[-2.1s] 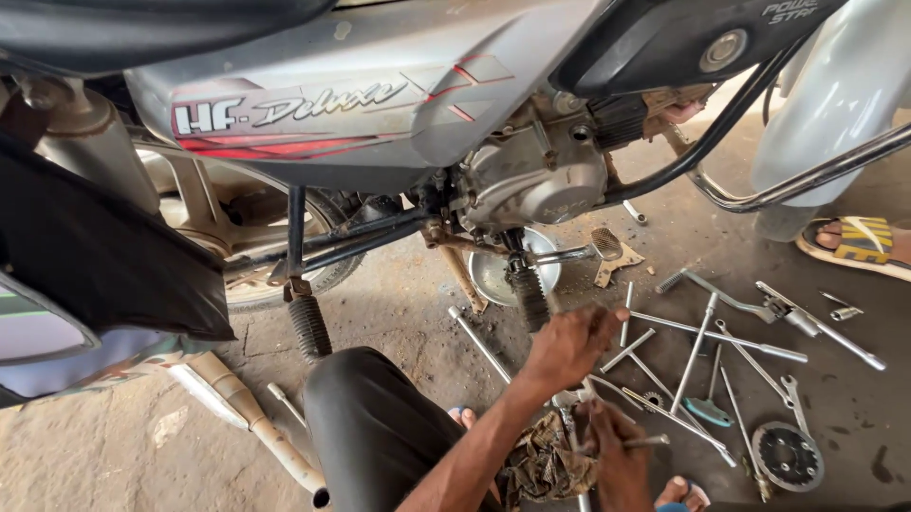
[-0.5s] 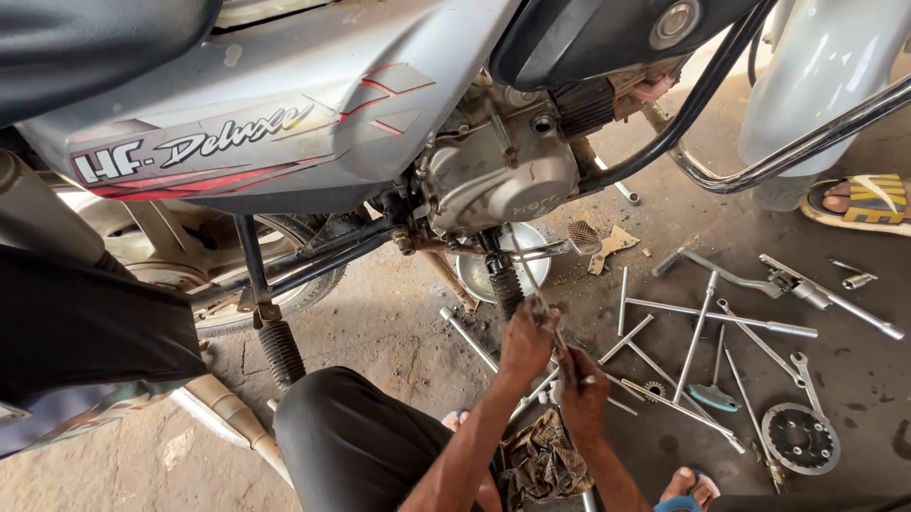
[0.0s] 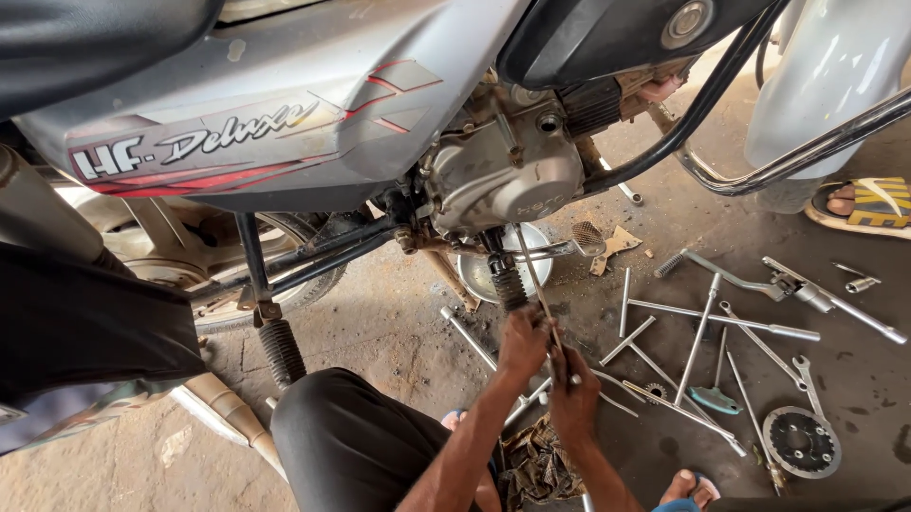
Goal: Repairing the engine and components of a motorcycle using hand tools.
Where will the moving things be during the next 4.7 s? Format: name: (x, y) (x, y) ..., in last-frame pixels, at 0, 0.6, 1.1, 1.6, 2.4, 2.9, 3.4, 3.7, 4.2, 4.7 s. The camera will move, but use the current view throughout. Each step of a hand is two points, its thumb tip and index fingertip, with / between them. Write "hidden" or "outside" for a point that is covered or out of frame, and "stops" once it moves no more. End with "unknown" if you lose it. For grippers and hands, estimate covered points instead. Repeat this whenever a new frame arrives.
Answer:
long steel T-handle socket wrench: (544, 307) (541, 309) (536, 307) (537, 313) (581, 306) (583, 322) (584, 313) (586, 313) (595, 311) (585, 311)
left hand: (548, 320)/(546, 312) (541, 321)/(537, 307) (599, 353)/(594, 362) (676, 354)/(646, 360) (573, 290)/(576, 284) (577, 311)/(578, 304) (577, 302)/(576, 294) (574, 302)/(573, 292) (583, 300)/(584, 293) (576, 302)/(577, 294)
right hand: (558, 353)/(549, 349) (550, 352)/(548, 348) (581, 358)/(555, 363) (548, 348)/(537, 355) (579, 346)/(572, 346) (582, 374)/(575, 372) (584, 357)/(580, 355) (588, 354)/(586, 353) stops

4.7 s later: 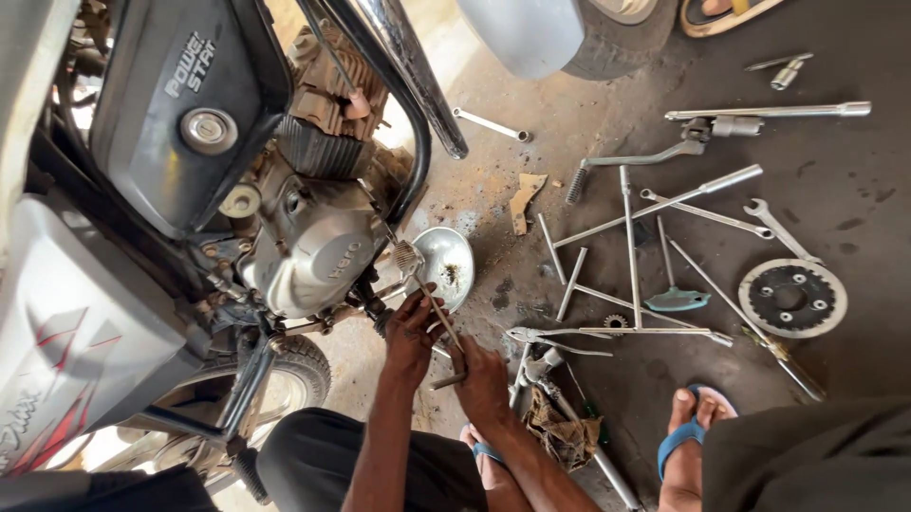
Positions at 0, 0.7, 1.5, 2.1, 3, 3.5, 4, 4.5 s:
long steel T-handle socket wrench: (434, 306) (441, 294) (449, 282) (497, 294) (513, 337) stops
left hand: (425, 301)/(432, 287) (415, 299)/(422, 286) (455, 348)/(461, 345) (314, 351)/(326, 328) (183, 331)/(173, 324) (198, 324)/(173, 312) (179, 327)/(176, 318) (195, 321)/(188, 310)
right hand: (451, 346)/(455, 343) (439, 344)/(449, 339) (469, 331)/(462, 320) (485, 334)/(485, 341) (185, 356)/(157, 342) (194, 300)/(176, 302) (177, 307)/(158, 315) (188, 308)/(165, 313)

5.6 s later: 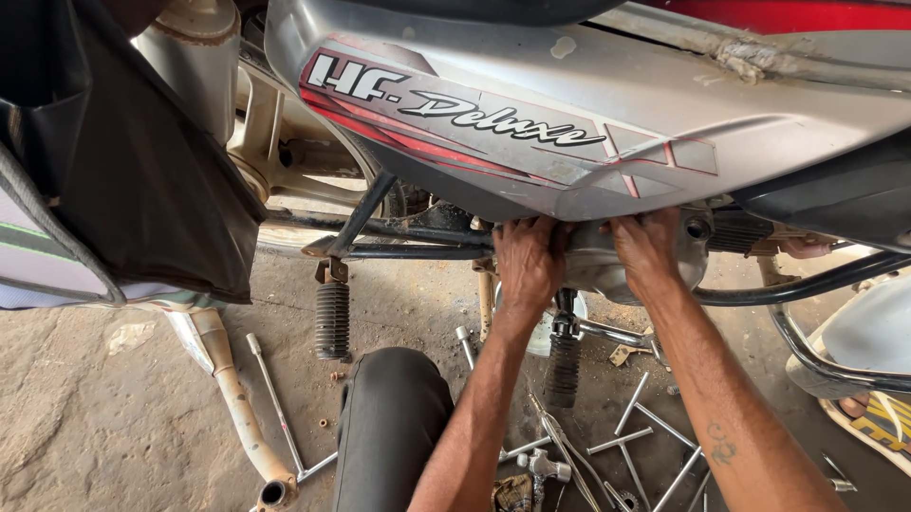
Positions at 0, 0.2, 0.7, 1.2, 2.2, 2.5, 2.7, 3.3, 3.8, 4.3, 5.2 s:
clutch cable with threaded metal adjuster: hidden hidden hidden hidden hidden hidden hidden hidden (610, 226) (657, 281) (638, 283)
left hand: (562, 226)/(559, 214) (561, 230)/(561, 215) (561, 227)/(561, 218) (567, 224)/(564, 219) (568, 216)/(566, 208) (548, 216)/(544, 208) (560, 212)/(556, 205) (569, 220)/(568, 216) (580, 248)/(589, 238) (605, 343)/(612, 336) (591, 343)/(589, 325)
right hand: (602, 201)/(607, 189) (610, 194)/(611, 181) (610, 191)/(610, 174) (597, 197)/(600, 185) (599, 174)/(605, 178) (598, 173)/(611, 174) (603, 177)/(612, 172) (594, 182)/(593, 184) (615, 240)/(612, 238) (620, 339)/(610, 325) (615, 326)/(623, 303)

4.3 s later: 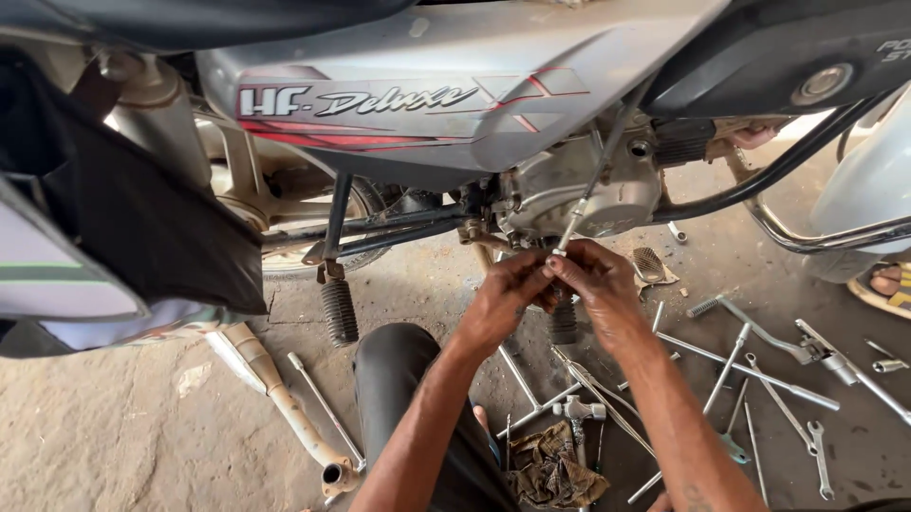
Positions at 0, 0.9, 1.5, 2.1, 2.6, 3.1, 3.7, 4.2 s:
clutch cable with threaded metal adjuster: (581, 208) (566, 214) stops
left hand: (548, 270)/(559, 265) (536, 273)/(535, 261) stops
right hand: (561, 264)/(555, 256) (558, 256)/(564, 236) (571, 259)/(586, 231) (563, 269)/(581, 232) (561, 259)/(569, 237) (546, 258)/(553, 224) (567, 256)/(579, 231) (546, 252)/(553, 221)

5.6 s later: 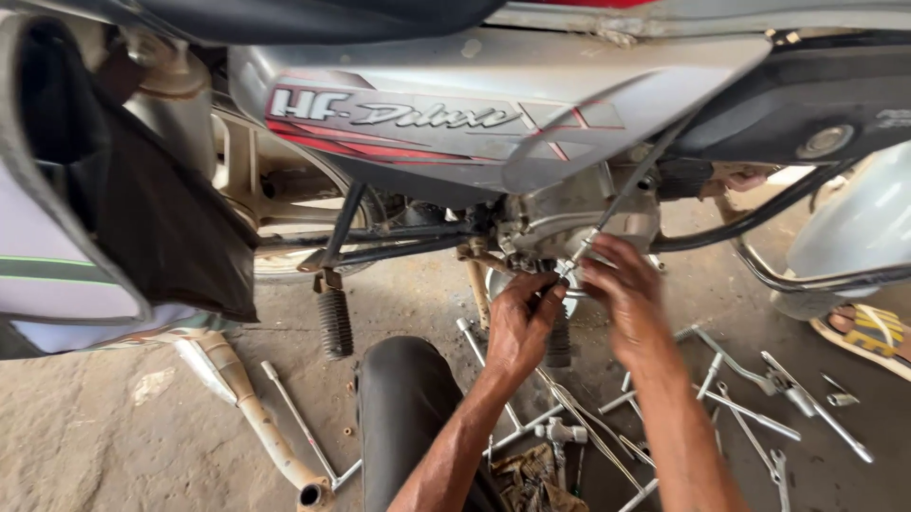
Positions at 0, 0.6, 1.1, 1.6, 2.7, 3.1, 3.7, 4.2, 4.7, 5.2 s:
right hand: (589, 273)/(600, 243) (582, 271)/(597, 243) (601, 277)/(613, 252) (583, 271)/(596, 239) (596, 272)/(613, 242) (594, 274)/(608, 239) (591, 269)/(607, 239) (605, 270)/(623, 244) (586, 264)/(602, 230) (579, 262)/(595, 224)

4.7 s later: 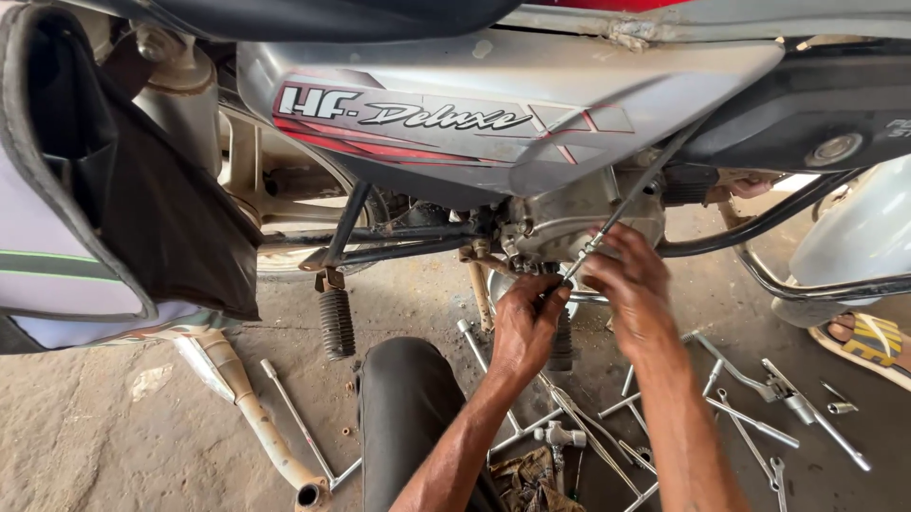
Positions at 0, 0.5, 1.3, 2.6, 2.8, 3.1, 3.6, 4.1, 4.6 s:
clutch cable with threaded metal adjuster: (595, 239) (596, 239) (595, 239) (608, 218) (595, 232) (585, 221) (526, 198) (538, 181) (551, 163)
left hand: (562, 292)/(560, 281) (562, 293)/(560, 281) (562, 293)/(561, 281) (569, 267)/(569, 256) (559, 271)/(559, 269) (552, 267)/(541, 248) (506, 254)/(470, 219) (531, 276)/(522, 257) (608, 314)/(596, 289)
right hand: (591, 266)/(607, 233) (584, 264)/(600, 226) (603, 268)/(603, 219) (570, 237)/(563, 230) (566, 264)/(567, 253) (537, 398)/(539, 397) (532, 452)/(540, 454) (560, 439)/(566, 449) (661, 450)/(666, 452)

